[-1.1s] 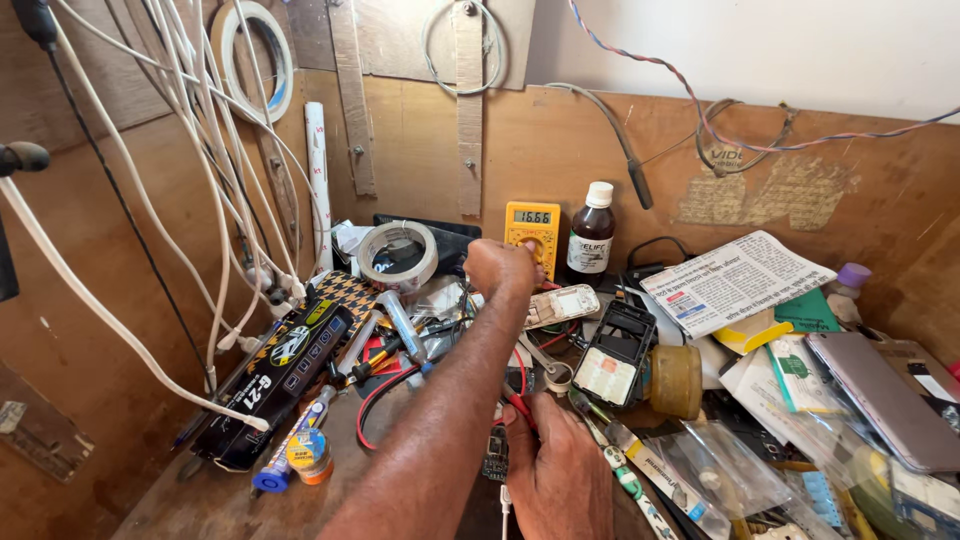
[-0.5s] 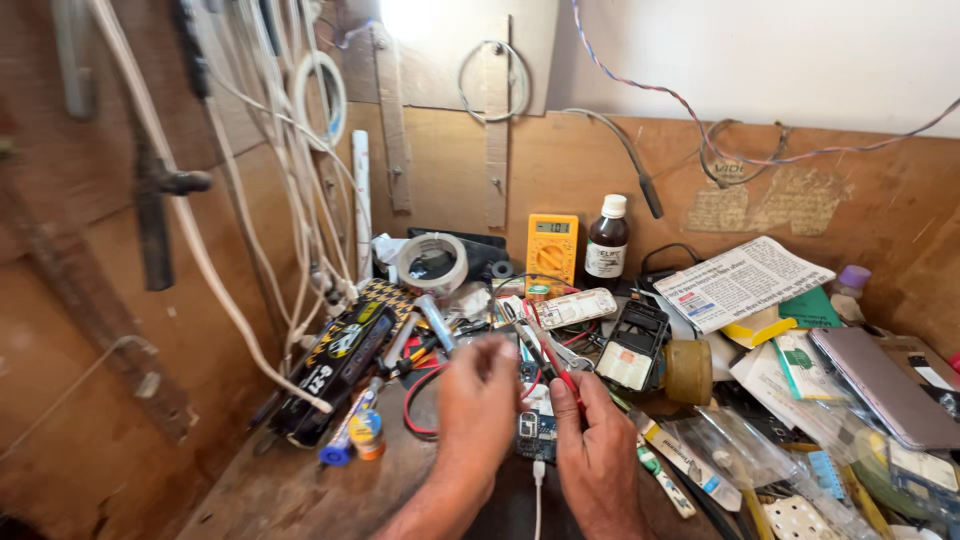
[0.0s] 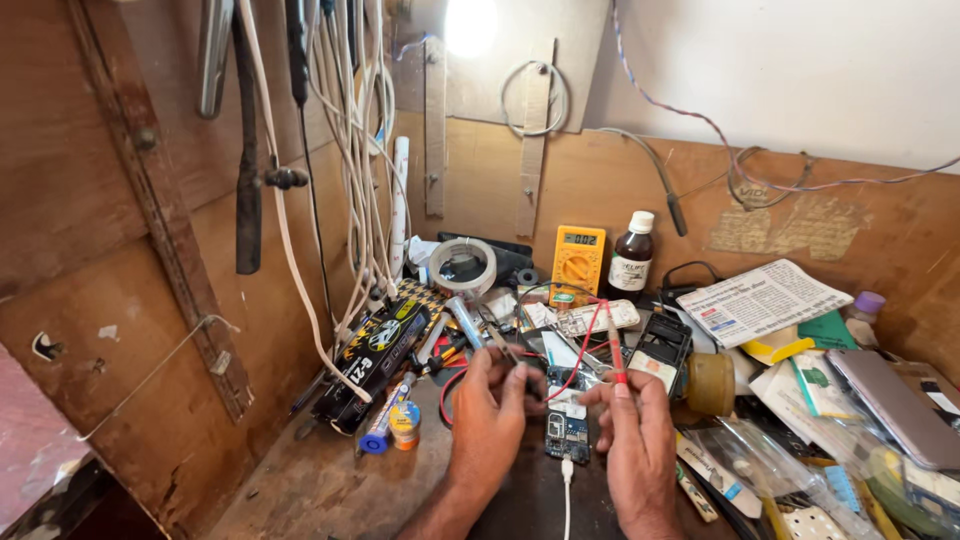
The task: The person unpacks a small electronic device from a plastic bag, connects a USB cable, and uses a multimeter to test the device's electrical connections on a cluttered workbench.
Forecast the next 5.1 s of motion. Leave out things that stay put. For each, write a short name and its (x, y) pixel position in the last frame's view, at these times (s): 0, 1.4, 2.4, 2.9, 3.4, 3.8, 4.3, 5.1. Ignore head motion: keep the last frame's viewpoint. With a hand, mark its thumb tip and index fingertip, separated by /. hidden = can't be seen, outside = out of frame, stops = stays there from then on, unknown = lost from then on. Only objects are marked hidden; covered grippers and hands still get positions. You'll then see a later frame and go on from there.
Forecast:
red multimeter probe: (617, 360) (601, 390) stops
left hand: (523, 366)/(523, 354) (529, 385)/(520, 371) (529, 384)/(519, 377) (528, 383)/(519, 375) (528, 384)/(519, 373) (528, 383)/(519, 373) (527, 384)/(518, 372) (524, 386)/(522, 381)
right hand: (621, 385)/(606, 380) (574, 402)/(576, 395) stops

